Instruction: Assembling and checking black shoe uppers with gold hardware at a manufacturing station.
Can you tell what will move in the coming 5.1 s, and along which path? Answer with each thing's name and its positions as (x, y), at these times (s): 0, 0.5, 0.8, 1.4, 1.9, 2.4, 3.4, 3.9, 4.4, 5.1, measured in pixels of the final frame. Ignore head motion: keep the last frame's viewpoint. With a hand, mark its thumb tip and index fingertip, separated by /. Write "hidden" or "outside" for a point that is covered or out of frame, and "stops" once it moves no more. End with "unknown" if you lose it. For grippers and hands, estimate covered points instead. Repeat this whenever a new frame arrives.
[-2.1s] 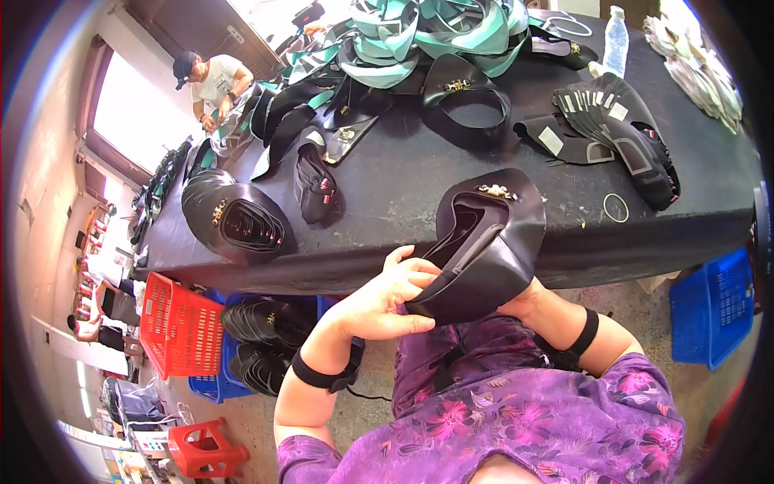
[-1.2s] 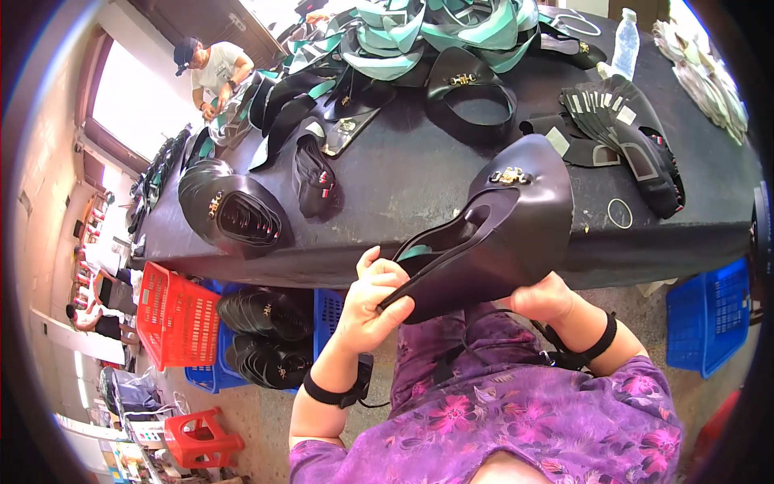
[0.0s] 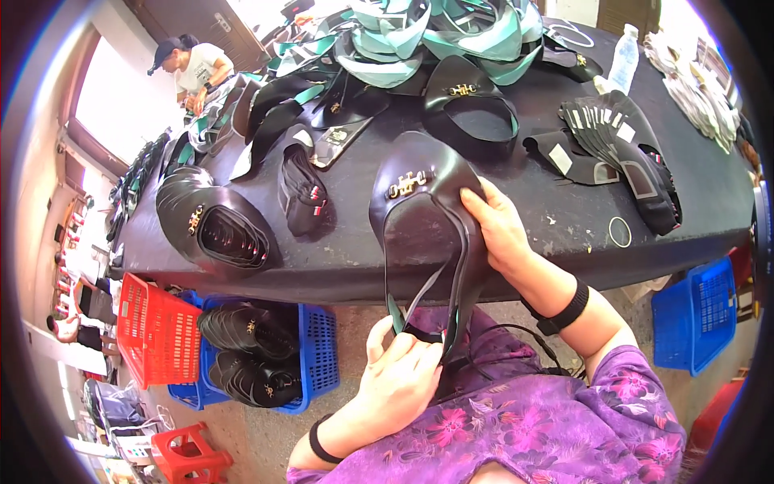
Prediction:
black shoe upper with gold buckle: (429, 230) (396, 237) (400, 239) (403, 248) (405, 242) (420, 223) (432, 229) (443, 223) (434, 214) (427, 225)
left hand: (437, 369)/(441, 353) (456, 328)/(435, 295) (413, 287)/(419, 274) (438, 286)/(447, 284) (432, 282)/(444, 282) (453, 235)/(464, 232) (439, 272)/(439, 248) (445, 256)/(445, 208) (407, 250)/(404, 227) (405, 259)/(411, 231)
right hand: (461, 195)/(449, 178) (483, 328)/(467, 301) (479, 326)/(479, 307) (489, 322)/(492, 295) (494, 325)/(497, 298) (495, 308)/(503, 282) (502, 284)/(516, 270) (458, 265)/(467, 247) (456, 294)/(441, 256) (458, 297)/(439, 247)

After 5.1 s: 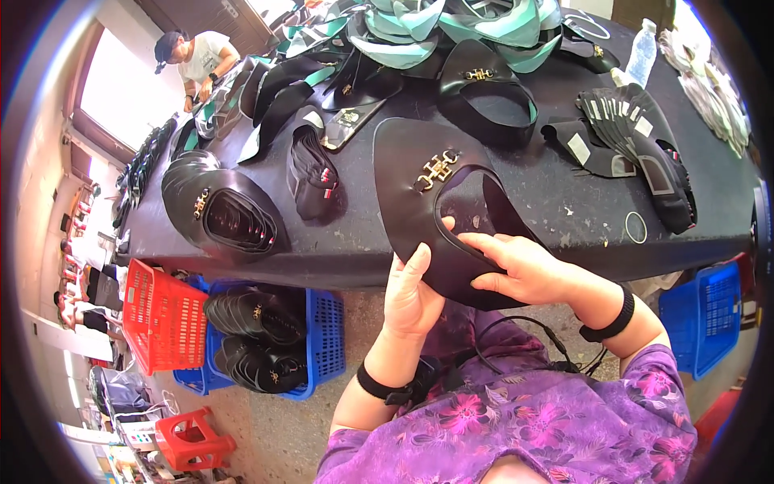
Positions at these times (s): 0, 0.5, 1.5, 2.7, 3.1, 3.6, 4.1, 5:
black shoe upper with gold buckle: (445, 212) (438, 213) (437, 230) (459, 268) (445, 201) (449, 201) stops
left hand: (421, 246)/(427, 217) (410, 233)/(407, 213) (373, 231)/(382, 210) (373, 248)/(383, 223) (399, 247)/(416, 227) (456, 276)/(443, 222) (426, 254)/(443, 217) (426, 252)/(438, 218)
right hand: (475, 288)/(456, 235) (469, 294)/(455, 260) (484, 190)/(460, 201) (516, 253)/(479, 220) (489, 251)/(456, 231) (481, 255)/(459, 227) (489, 232)/(460, 217) (500, 279)/(462, 238)

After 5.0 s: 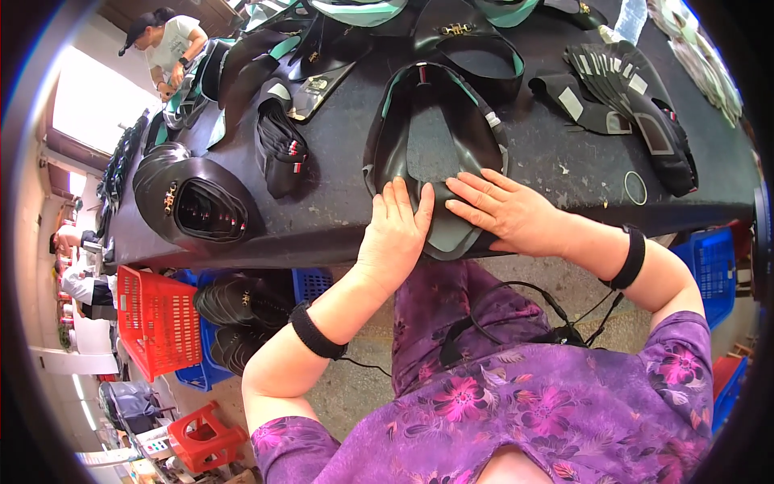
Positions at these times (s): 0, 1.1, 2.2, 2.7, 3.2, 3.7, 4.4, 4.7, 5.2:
black shoe upper with gold buckle: (435, 169) (428, 153) (426, 158) (432, 153) (432, 143) (456, 207) (420, 158) (404, 138) (494, 58)
left hand: (411, 220)/(421, 182) (394, 207)/(417, 176) (383, 202)/(410, 177) (405, 233)/(405, 166) (441, 220)/(445, 174) (405, 240)/(446, 220) (318, 172)/(332, 145) (291, 180)/(289, 135) (461, 178)/(456, 103)
right hand: (494, 245)/(449, 203) (466, 217)/(450, 179) (471, 223)/(447, 192) (449, 243)/(415, 189) (460, 194)/(464, 136) (527, 249)/(496, 215) (527, 131)/(490, 115) (492, 103)/(491, 56) (477, 179)/(461, 150)

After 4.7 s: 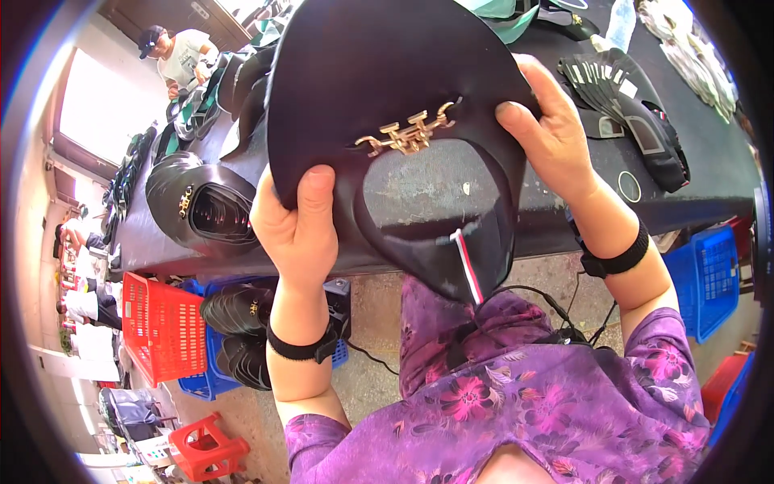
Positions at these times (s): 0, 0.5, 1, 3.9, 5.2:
black shoe upper with gold buckle: (411, 139) (487, 69) (466, 97) (447, 180) (370, 221)
left hand: (317, 171)/(312, 136) (460, 175)/(455, 111) (431, 219)/(445, 197) (458, 258)/(445, 219) (400, 276)/(388, 267)
right hand: (484, 108)/(482, 69) (476, 180)/(460, 155) (512, 187)/(513, 179) (475, 187)/(449, 181) (450, 163)/(422, 167)

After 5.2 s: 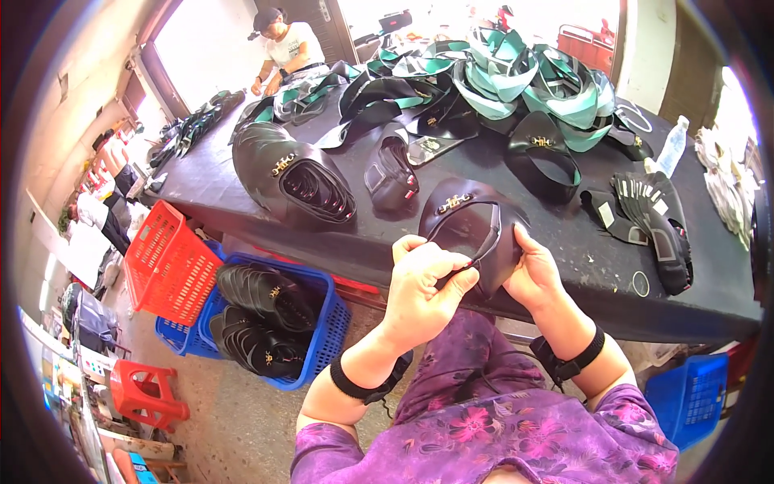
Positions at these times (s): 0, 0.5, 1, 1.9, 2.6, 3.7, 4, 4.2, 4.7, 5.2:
black shoe upper with gold buckle: (469, 232) (360, 174) (312, 181) (305, 184) stops
left hand: (475, 277)/(469, 269) (438, 291)/(434, 285) (367, 229)/(364, 220) (372, 267)/(358, 240) (250, 398)/(253, 401) (334, 463)/(343, 468) (306, 473)/(312, 474) (289, 478)/(296, 478) (269, 355)/(251, 360) (250, 359)/(258, 370)
right hand: (520, 223)/(499, 219) (511, 221)/(484, 214) (527, 250)/(519, 254) (512, 298)/(504, 290) (388, 354)/(358, 344) (340, 357)/(341, 354) (326, 362)/(326, 357) (308, 356)/(308, 338) (296, 353)/(297, 336) (315, 355)/(317, 338)

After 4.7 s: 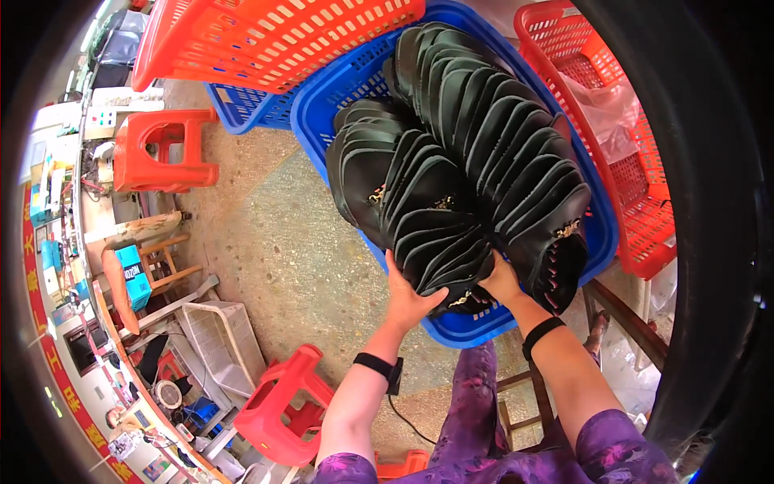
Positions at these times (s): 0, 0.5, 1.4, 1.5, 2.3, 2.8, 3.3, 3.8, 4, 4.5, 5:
nested stack of black shoe uppers: (420, 218) (424, 222) (424, 226) (405, 251) (399, 249) (428, 248) (430, 239) (446, 244) stops
left hand: (447, 291)/(391, 252) (394, 256)/(384, 251) (370, 226)/(404, 222) (346, 248)/(390, 230) (380, 265)/(426, 252) (415, 278)/(444, 265) (425, 278)/(415, 271) (401, 248)/(373, 230) (406, 305)/(404, 290) unknown
right hand: (473, 278)/(486, 242) (483, 278)/(498, 248) (482, 285)/(491, 242) (478, 312)/(481, 260) (496, 301)/(497, 252) (500, 279)/(505, 255) (474, 280)/(461, 242) (521, 299)/(514, 257) (607, 393)/(607, 372) unknown

